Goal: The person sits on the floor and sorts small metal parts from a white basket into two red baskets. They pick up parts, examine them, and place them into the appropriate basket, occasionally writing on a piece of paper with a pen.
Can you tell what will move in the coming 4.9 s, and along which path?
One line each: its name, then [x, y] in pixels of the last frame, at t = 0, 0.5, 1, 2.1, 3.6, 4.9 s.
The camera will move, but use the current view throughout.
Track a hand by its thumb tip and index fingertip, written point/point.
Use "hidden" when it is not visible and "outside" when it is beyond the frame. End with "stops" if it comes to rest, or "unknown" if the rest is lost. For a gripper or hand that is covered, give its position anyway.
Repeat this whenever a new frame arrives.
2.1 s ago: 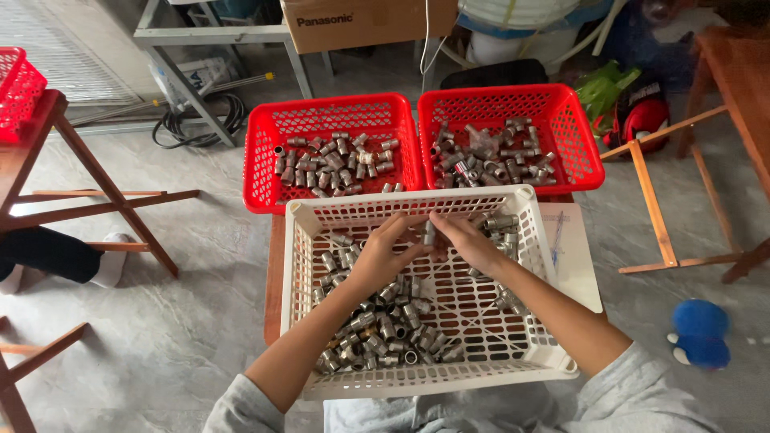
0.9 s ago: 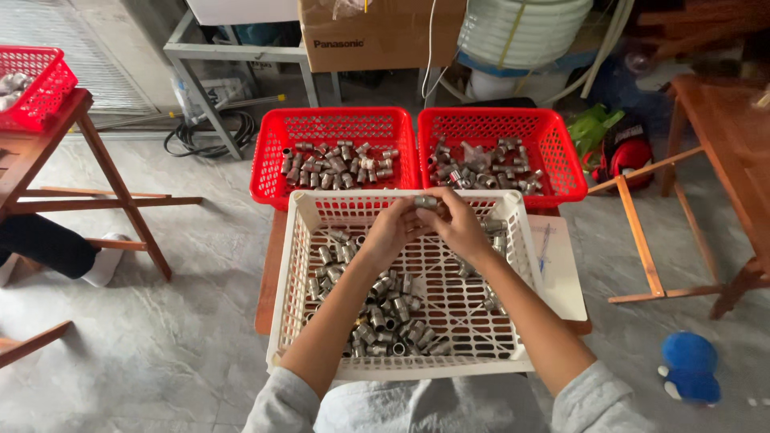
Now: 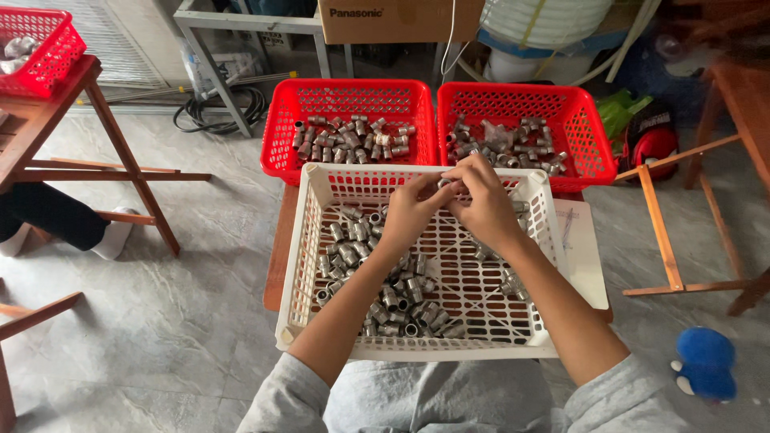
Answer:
small silver pipe fitting: [448, 184] [445, 188] [434, 199] [433, 199] [430, 204] hidden
left hand: [459, 186]/[446, 177] [438, 184]/[438, 180] [435, 208]/[435, 194] [426, 202]/[424, 195] [427, 199]/[430, 192] [351, 128]/[344, 126]
right hand: [450, 191]/[442, 175] [434, 200]/[434, 184] [433, 212]/[430, 193] [437, 212]/[434, 194] [429, 194]/[438, 216] [427, 182]/[421, 205]

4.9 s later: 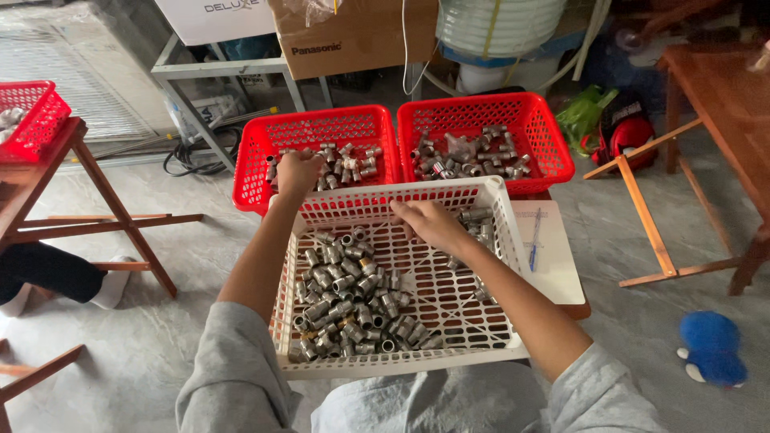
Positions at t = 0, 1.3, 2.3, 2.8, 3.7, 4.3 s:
small silver pipe fitting: hidden hidden [403, 286] [404, 279] [419, 295] [419, 295]
left hand: [324, 158]/[318, 158] [437, 337]/[420, 343] [433, 336]/[416, 332] [427, 332]/[416, 324] [418, 326]/[408, 317] [422, 324]/[412, 315]
right hand: [394, 204]/[394, 226] [453, 249]/[451, 247] [407, 297]/[405, 281] [406, 290]/[408, 277] [419, 260]/[419, 252] [547, 236]/[536, 218]

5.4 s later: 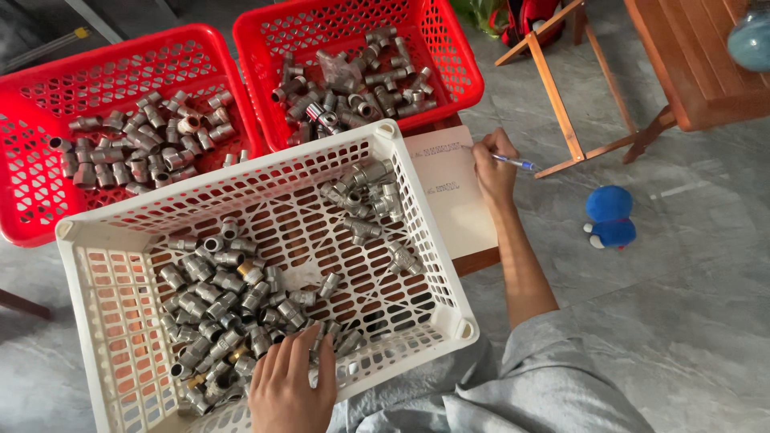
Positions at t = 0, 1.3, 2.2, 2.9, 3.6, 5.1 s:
small silver pipe fitting: [328, 285] hidden [271, 220] [250, 228] [247, 244] [252, 235]
blue ballpoint pen: [500, 158] [431, 184] stops
left hand: [330, 338]/[321, 331] [325, 357]/[316, 349] [267, 257]/[248, 222] [241, 246]/[244, 239] [224, 235]/[252, 273] [253, 258]/[237, 235]
right hand: [480, 146]/[489, 156] [339, 285]/[302, 279] [263, 229]/[247, 188] [263, 256]/[234, 224] [247, 272]/[232, 236] [254, 207]/[246, 240]

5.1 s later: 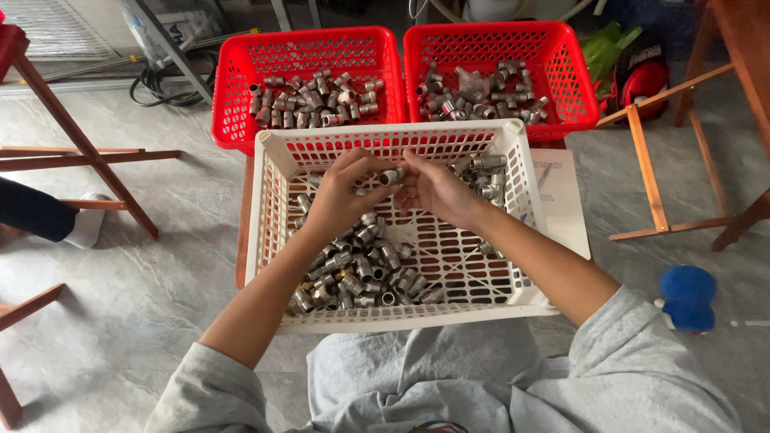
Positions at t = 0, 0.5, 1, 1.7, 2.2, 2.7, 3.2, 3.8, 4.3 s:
small silver pipe fitting: [391, 177] [396, 179] [397, 180] [391, 174] [391, 181] [393, 184] [382, 193] [394, 188] [403, 174]
left hand: [398, 186]/[395, 163] [402, 184]/[401, 168] [393, 181]/[397, 171] [393, 179]/[389, 166] [389, 183]/[390, 172] [397, 182]/[387, 178] [380, 173]/[381, 204] [389, 169]/[406, 217] [413, 207]/[392, 180]
right hand: [406, 151]/[387, 178] [403, 160]/[398, 165] [398, 167]/[385, 160] [409, 153]/[397, 153] [399, 172]/[391, 156] [396, 171]/[383, 163] [383, 200]/[375, 175] [393, 177]/[395, 195] [406, 150]/[400, 187]

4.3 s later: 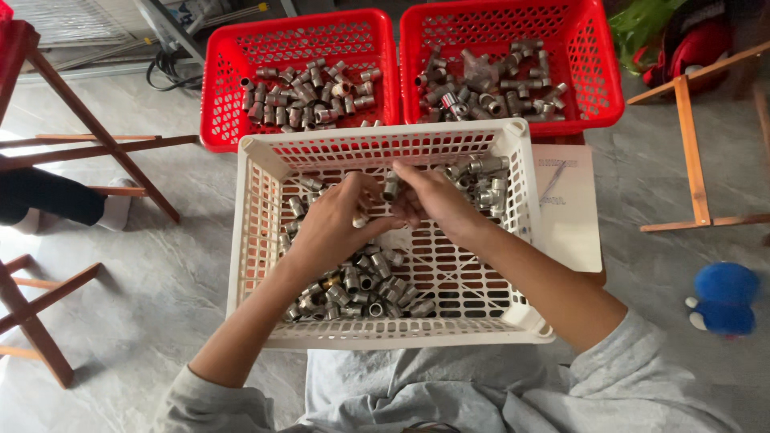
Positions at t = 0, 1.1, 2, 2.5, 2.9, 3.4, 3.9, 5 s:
small silver pipe fitting: [391, 186] [365, 204] [381, 194] hidden hidden hidden hidden hidden
blue ballpoint pen: [551, 184] [551, 184] [551, 184] [551, 184] [551, 184] [579, 210] [653, 175] [630, 195]
left hand: [399, 226]/[376, 195] [361, 186]/[379, 187] [379, 205]/[391, 216] [343, 119]/[328, 127] [320, 122]/[319, 121] outside [578, 298]/[605, 280] [566, 302]/[596, 287]
right hand: [393, 162]/[389, 200] [380, 181]/[382, 214] [390, 179]/[387, 202] [375, 207]/[373, 200] [449, 152]/[449, 156] [596, 187]/[589, 174] [618, 157]/[623, 164] [618, 165]/[622, 166]

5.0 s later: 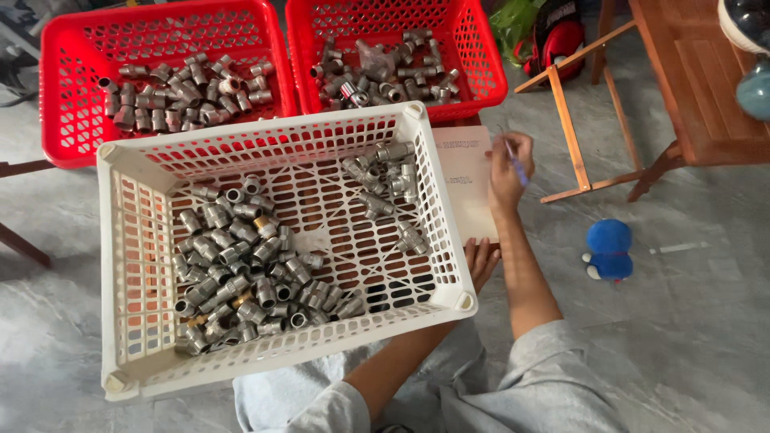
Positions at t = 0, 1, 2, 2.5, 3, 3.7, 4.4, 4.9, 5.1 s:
small silver pipe fitting: hidden hidden hidden [245, 176] [239, 181] [247, 207] [246, 209] [235, 196] [232, 207]
blue ballpoint pen: [515, 162] [438, 180] stops
left hand: [478, 272]/[501, 252] [388, 410]/[400, 389] [228, 194]/[237, 172] [244, 195]/[233, 163] [241, 200]/[223, 167] [259, 224]/[239, 187] [256, 219]/[250, 192] [246, 210]/[237, 205] [232, 197]/[239, 220]
right hand: [500, 135]/[504, 136] [277, 310]/[279, 277] [234, 204]/[225, 140] [248, 203]/[243, 144] [248, 188]/[242, 165] [244, 207]/[244, 190] [242, 202]/[240, 190] [239, 190]/[243, 196] [230, 209]/[230, 193]

